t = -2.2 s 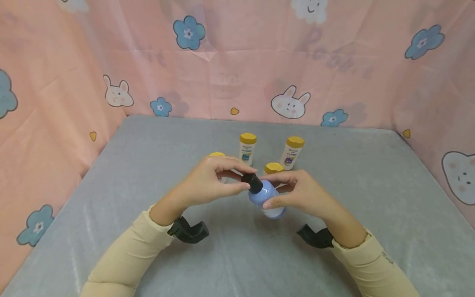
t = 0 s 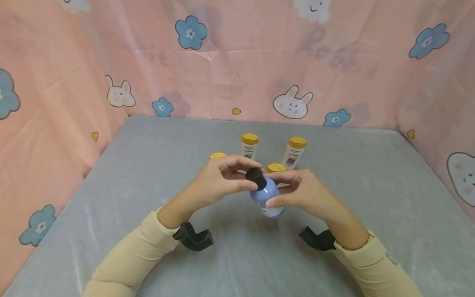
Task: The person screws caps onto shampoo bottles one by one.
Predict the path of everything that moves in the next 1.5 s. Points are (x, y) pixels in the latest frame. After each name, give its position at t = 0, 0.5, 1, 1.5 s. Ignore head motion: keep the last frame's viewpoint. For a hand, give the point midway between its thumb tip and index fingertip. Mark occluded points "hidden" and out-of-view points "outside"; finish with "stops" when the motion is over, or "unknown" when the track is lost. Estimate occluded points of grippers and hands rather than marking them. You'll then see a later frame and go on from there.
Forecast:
blue shampoo bottle: (267, 197) (258, 187) (239, 153) (225, 129)
black bottle cap: (256, 177) (250, 168) (233, 132) (220, 109)
left hand: (265, 177) (260, 167) (244, 130) (231, 108)
right hand: (269, 189) (268, 184) (272, 178) (272, 179)

